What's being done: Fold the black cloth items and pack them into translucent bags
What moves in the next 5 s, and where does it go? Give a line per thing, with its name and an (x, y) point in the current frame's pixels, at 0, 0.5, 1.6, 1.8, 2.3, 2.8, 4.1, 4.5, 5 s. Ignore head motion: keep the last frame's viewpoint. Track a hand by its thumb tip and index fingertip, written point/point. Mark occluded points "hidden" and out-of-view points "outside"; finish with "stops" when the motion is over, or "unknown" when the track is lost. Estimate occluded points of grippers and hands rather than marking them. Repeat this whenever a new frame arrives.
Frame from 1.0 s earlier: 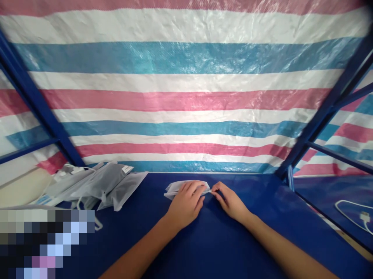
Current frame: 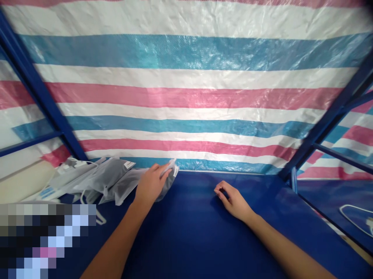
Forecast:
translucent zip bag with dark contents: (167, 178) (141, 191) stops
translucent zip bag with white label: (108, 175) (106, 175) (201, 193) (201, 192) (211, 177) (201, 177) (192, 178) (189, 182) (194, 182)
left hand: (168, 172)/(169, 165) (140, 166)/(135, 165) (195, 203)/(208, 191) (195, 202)/(205, 187) (195, 197)/(197, 178) (197, 204)/(205, 194) (198, 197)/(200, 199) (202, 202)/(204, 205) (190, 190)/(194, 191)
right hand: (217, 191)/(216, 194) (215, 193)/(214, 195) (212, 199)/(210, 188) (216, 190)/(215, 196) (223, 189)/(216, 187) (216, 193)/(211, 181) (207, 205)/(201, 199) (209, 204)/(202, 203) (215, 196)/(212, 197)

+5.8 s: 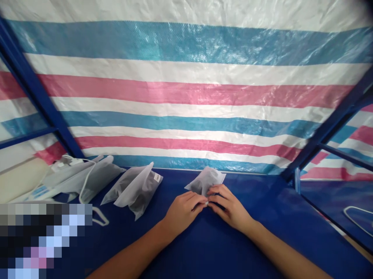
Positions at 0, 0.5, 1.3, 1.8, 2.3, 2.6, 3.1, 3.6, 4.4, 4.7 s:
translucent zip bag with white label: (206, 182) (206, 183) (206, 182) (206, 186) (211, 183) (216, 195) (217, 198) (215, 196) (200, 192) (204, 205)
black cloth with red logo: hidden hidden (206, 184) (210, 188) (207, 185) (213, 194) (216, 198) (214, 197) (238, 179) (221, 192)
left hand: (205, 204)/(207, 204) (207, 203)/(209, 206) (190, 187)/(195, 180) (193, 194)/(202, 183) (197, 192)/(200, 185) (202, 196)/(201, 207) (204, 197)/(202, 205) (199, 191)/(194, 204) (185, 188)/(186, 178) (191, 205)/(203, 191)
right hand: (211, 206)/(206, 202) (213, 205)/(207, 204) (225, 188)/(223, 185) (217, 194)/(214, 180) (218, 195)/(212, 185) (216, 208)/(209, 195) (215, 209)/(210, 198) (215, 205)/(210, 192) (238, 175)/(234, 172) (220, 192)/(217, 187)

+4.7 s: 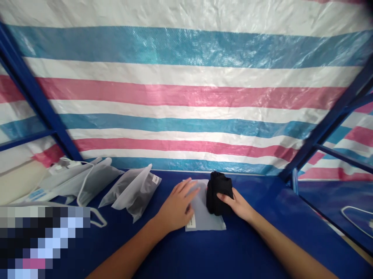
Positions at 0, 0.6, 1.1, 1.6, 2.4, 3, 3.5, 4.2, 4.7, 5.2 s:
translucent zip bag with white label: (202, 207) (202, 208) (200, 217) (199, 227) (196, 234) (183, 202) (185, 202) (184, 202) (185, 202) (187, 208)
black cloth with red logo: (220, 194) (219, 193) (217, 199) (216, 200) (214, 199) (216, 189) (205, 199) (203, 206) (202, 206) (203, 199)
left hand: (189, 207)/(201, 193) (199, 217)/(194, 189) (206, 223)/(207, 200) (210, 224)/(207, 210) (211, 233)/(208, 198) (190, 199)/(196, 194) (201, 217)/(202, 196) (195, 219)/(204, 197) (195, 221)/(206, 201) (206, 234)/(208, 203)
right hand: (218, 194)/(215, 188) (217, 194)/(215, 192) (215, 201)/(212, 194) (218, 200)/(215, 196) (216, 200)/(214, 198) (218, 191)/(217, 184) (215, 209)/(199, 197) (208, 225)/(195, 209) (210, 220)/(194, 209) (211, 212)/(197, 200)

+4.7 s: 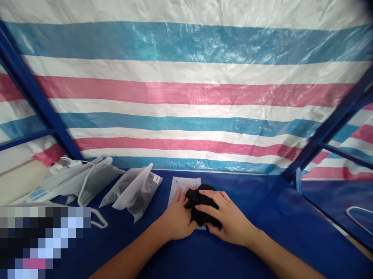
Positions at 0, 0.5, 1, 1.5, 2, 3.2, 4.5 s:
translucent zip bag with white label: (186, 201) (188, 208) (193, 224) (185, 217) (168, 201) stops
black cloth with red logo: (204, 206) (204, 199) (210, 190) (222, 181) (216, 192) (212, 198) (215, 218)
left hand: (197, 221)/(208, 201) (208, 235)/(210, 203) (218, 261)/(217, 216) (211, 226)/(207, 211) (201, 212)/(197, 182) (200, 211)/(216, 208) (209, 223)/(202, 214)
right hand: (211, 221)/(196, 209) (213, 212)/(198, 200) (215, 199)/(203, 187) (220, 189)/(223, 171) (226, 183)/(218, 182) (223, 224)/(219, 180) (224, 191)/(219, 189)

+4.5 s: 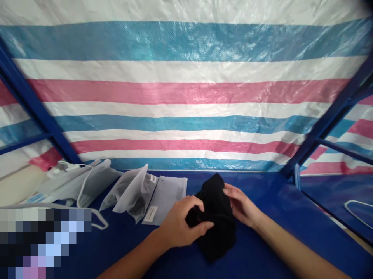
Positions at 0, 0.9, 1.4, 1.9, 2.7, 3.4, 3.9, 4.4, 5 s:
black cloth with red logo: (214, 217) (208, 193) (212, 199) (259, 178) (214, 197) (245, 265) (248, 236) (247, 228) (239, 231)
left hand: (208, 223)/(201, 214) (179, 187)/(177, 170) (187, 190)/(181, 172) (195, 198)/(193, 182) (192, 202)/(198, 191) (214, 271)/outside (206, 216)/(206, 186) (221, 232)/(220, 206) (181, 197)/(180, 190)
right hand: (223, 190)/(218, 189) (234, 175)/(238, 169) (236, 174)/(236, 170) (293, 147)/(295, 145) (224, 198)/(219, 187) unknown

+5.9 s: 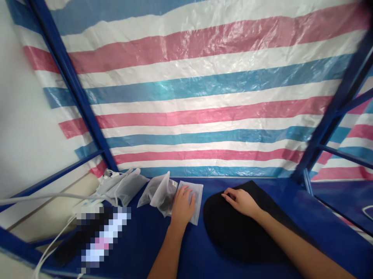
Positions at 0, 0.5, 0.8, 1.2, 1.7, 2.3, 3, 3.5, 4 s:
translucent zip bag with dark contents: (164, 195) (164, 195) (164, 195) (164, 190) (165, 191) (168, 181) (196, 190) (193, 192) (193, 193)
translucent zip bag with white label: (189, 201) (190, 202) (190, 203) (189, 204) (189, 204) (188, 212) (195, 235) stops
left hand: (193, 195)/(194, 191) (192, 196)/(197, 192) (193, 195)/(197, 191) (169, 190)/(177, 184) (167, 190)/(165, 183) (169, 189)/(174, 181) (198, 199)/(202, 192) (207, 202)/(212, 196) (210, 204)/(213, 203)
right hand: (224, 194)/(224, 198) (225, 195)/(225, 197) (224, 195)/(225, 197) (225, 196)/(225, 198) (211, 217)/(204, 209) (207, 245)/(197, 234) (217, 197)/(213, 188) (214, 202)/(213, 203) (216, 205)/(213, 207)

